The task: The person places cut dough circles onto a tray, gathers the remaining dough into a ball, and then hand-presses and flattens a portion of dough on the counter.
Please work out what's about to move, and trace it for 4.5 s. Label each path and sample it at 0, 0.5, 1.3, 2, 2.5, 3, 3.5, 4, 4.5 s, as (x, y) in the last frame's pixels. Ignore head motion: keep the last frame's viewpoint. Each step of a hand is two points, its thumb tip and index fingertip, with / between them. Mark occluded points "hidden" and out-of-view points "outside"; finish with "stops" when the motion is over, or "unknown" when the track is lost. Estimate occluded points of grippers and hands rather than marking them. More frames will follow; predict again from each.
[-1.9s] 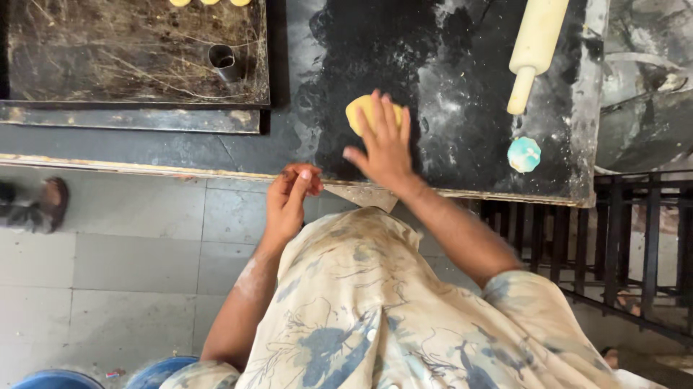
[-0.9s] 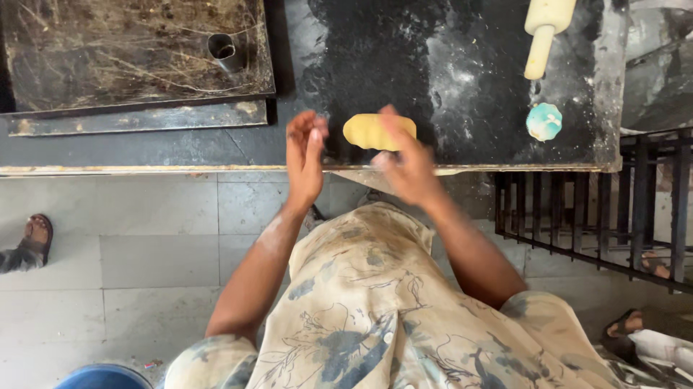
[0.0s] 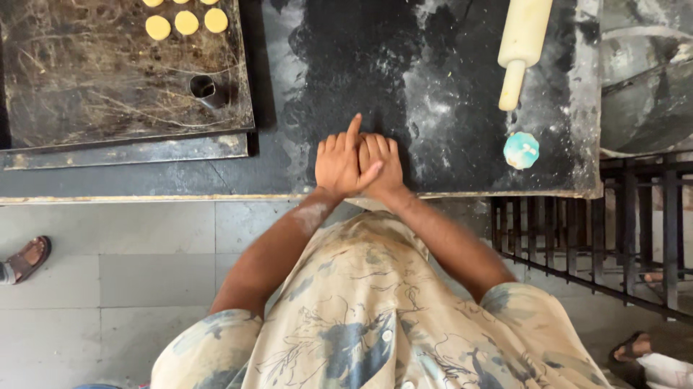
yellow dough: (364, 135) (365, 92) hidden hidden (366, 100) (371, 139) (373, 98) (381, 155) (379, 173)
left hand: (384, 162)/(358, 116) (392, 127)/(370, 78) (390, 143)/(373, 104) (391, 132)/(364, 92) (308, 139)/(286, 108) (272, 190)/(265, 171) (259, 211)/(262, 200) (290, 190)/(289, 177) (389, 183)/(386, 134)
right hand: (352, 156)/(357, 136) (355, 118)/(363, 77) (357, 139)/(367, 112) (358, 138)/(371, 101) (328, 101)/(360, 49) (327, 194)/(355, 141) (321, 72)/(349, 31) (340, 206)/(354, 164) (408, 163)/(411, 147)

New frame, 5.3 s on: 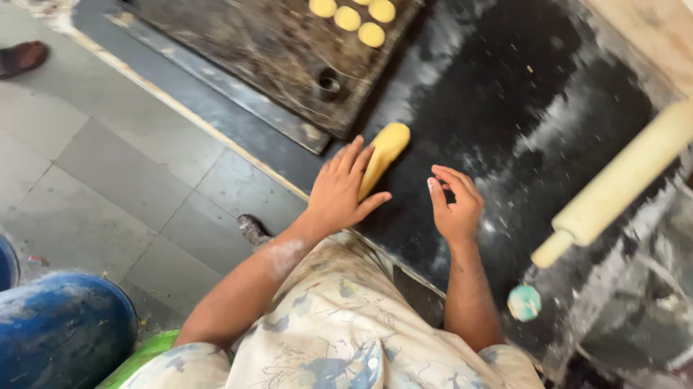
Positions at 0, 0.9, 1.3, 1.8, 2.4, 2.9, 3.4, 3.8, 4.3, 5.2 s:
yellow dough: (378, 160) (460, 178) (460, 178) (460, 178) (460, 178) (460, 178) (359, 141) (361, 129) (362, 118) (384, 125)
left hand: (387, 199)/(368, 147) (159, 157)/(140, 129) (84, 87)/(63, 66) (61, 64)/(72, 52) (126, 106)/(142, 88) (282, 223)/(291, 202) (369, 189)/(383, 145) (378, 178)/(396, 125) (389, 162)/(395, 113) (402, 171)/(409, 119)
right hand: (432, 179)/(435, 168) (111, 45)/(107, 35) outside outside (238, 160)/(243, 151) (322, 266)/(328, 257) (441, 278)/(445, 268) (548, 247)/(549, 232) outside (469, 242)/(473, 227)

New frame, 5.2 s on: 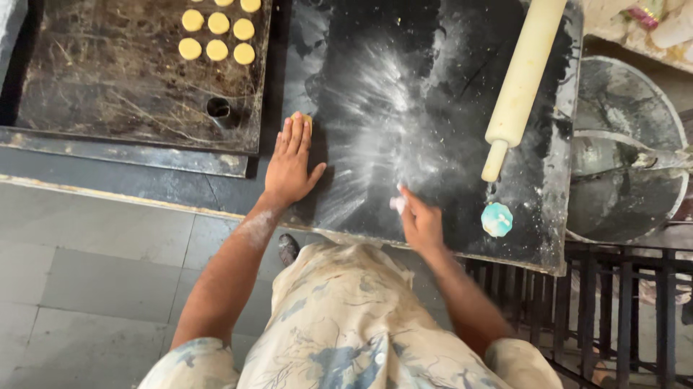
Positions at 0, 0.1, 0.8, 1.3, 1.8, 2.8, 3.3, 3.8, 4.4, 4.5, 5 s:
yellow dough: (302, 135) (301, 135) (300, 138) (350, 134) (348, 131) (356, 141) (357, 150) (360, 131) (361, 133) (359, 136) (360, 125)
left hand: (324, 166)/(304, 119) (322, 165)/(304, 120) (314, 159)/(289, 120) (366, 147)/(337, 108) (354, 179)/(336, 148) (349, 190)/(314, 148) (335, 145)/(329, 119) (354, 64)/(364, 74) (358, 56)/(368, 75) (355, 56)/(365, 77) (321, 69)/(339, 72)
right hand: (410, 200)/(408, 186) (430, 190)/(426, 178) (431, 176)/(430, 168) (420, 169)/(419, 160) (345, 64)/(372, 10) (337, 126)/(352, 98) (337, 186)/(353, 154) (340, 140)/(363, 107) (343, 116)/(362, 90) (338, 111)/(352, 90) (328, 137)/(354, 106)

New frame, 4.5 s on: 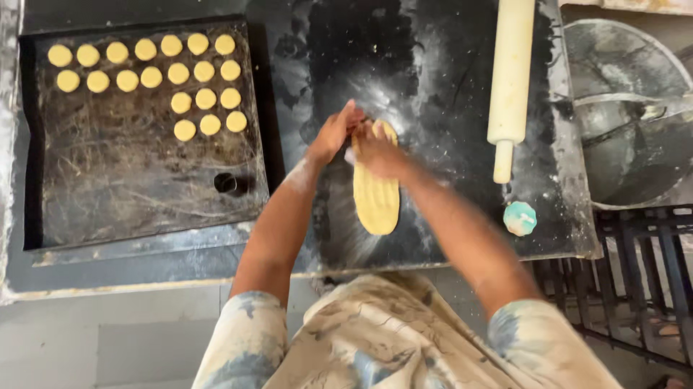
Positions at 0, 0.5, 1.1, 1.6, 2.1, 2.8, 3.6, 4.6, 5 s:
yellow dough: (376, 177) (376, 169) (373, 180) (375, 187) (383, 197) (383, 193) (381, 181) (379, 170) (381, 171)
left hand: (348, 95)/(362, 108) (321, 128)/(339, 122) (316, 199)/(324, 188) (315, 223)/(317, 210) (382, 258)/(380, 223) (380, 243)/(381, 218) (358, 190)/(366, 182) (393, 206)/(377, 196) (409, 216)/(379, 212)
right hand: (346, 154)/(354, 126) (344, 183)/(361, 146) (350, 192)/(351, 173) (367, 216)/(373, 202) (392, 256)/(385, 224) (399, 236)/(387, 219) (346, 239)/(359, 209) (377, 236)/(386, 202) (383, 223)/(385, 204)

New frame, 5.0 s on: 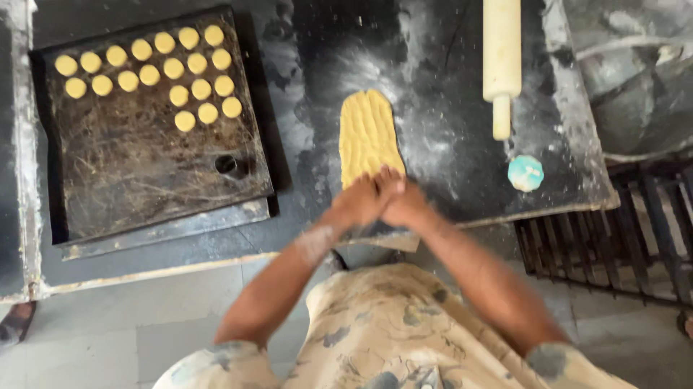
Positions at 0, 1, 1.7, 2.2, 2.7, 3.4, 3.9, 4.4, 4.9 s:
yellow dough: (369, 145) (369, 127) (370, 136) (375, 140) (373, 139) (368, 133) (369, 134) (366, 130) (374, 131)
left hand: (399, 186)/(372, 186) (399, 147)/(374, 149) (402, 148)/(377, 135) (400, 114)/(369, 104) (393, 95)/(363, 94) (387, 99)/(363, 68) (390, 135)/(365, 110) (386, 169)/(366, 143) (405, 196)/(378, 165)
right hand: (377, 196)/(378, 178) (357, 182)/(368, 149) (360, 152)/(372, 114) (367, 127)/(370, 114) (368, 119)/(369, 108) (364, 112)/(369, 76) (370, 141)/(371, 112) (374, 157)/(374, 149) (391, 194)/(388, 166)

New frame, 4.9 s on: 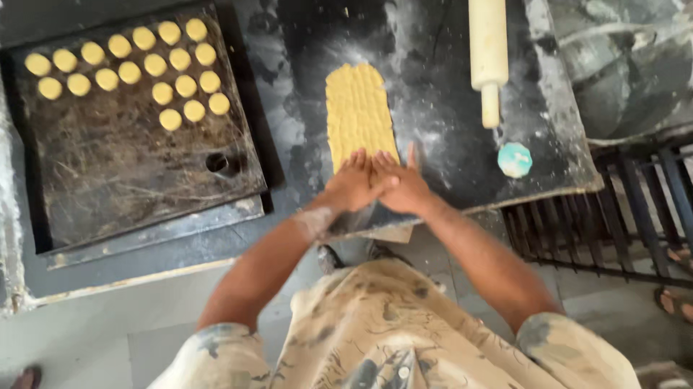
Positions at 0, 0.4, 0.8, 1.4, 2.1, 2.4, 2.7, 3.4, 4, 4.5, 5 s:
yellow dough: (361, 128) (360, 129) (362, 128) (361, 129) (359, 121) (362, 121) (361, 130) (357, 122) (356, 121) (356, 127) (351, 143)
left hand: (393, 190)/(366, 161) (395, 215)/(369, 171) (402, 190)/(374, 169) (394, 176)/(368, 152) (383, 126)/(365, 130) (382, 118)/(363, 123) (381, 110)/(361, 118) (377, 92)/(352, 75) (375, 80)/(352, 57) (344, 52)/(337, 49) (336, 86)/(340, 72)
right hand: (380, 189)/(376, 161) (372, 215)/(373, 180) (376, 194)/(377, 171) (369, 175)/(369, 150) (367, 134)/(367, 121) (368, 125)/(368, 113) (364, 115)/(362, 101) (345, 96)/(350, 68) (356, 65)/(355, 60) (358, 44)/(360, 29) (349, 90)/(346, 76)

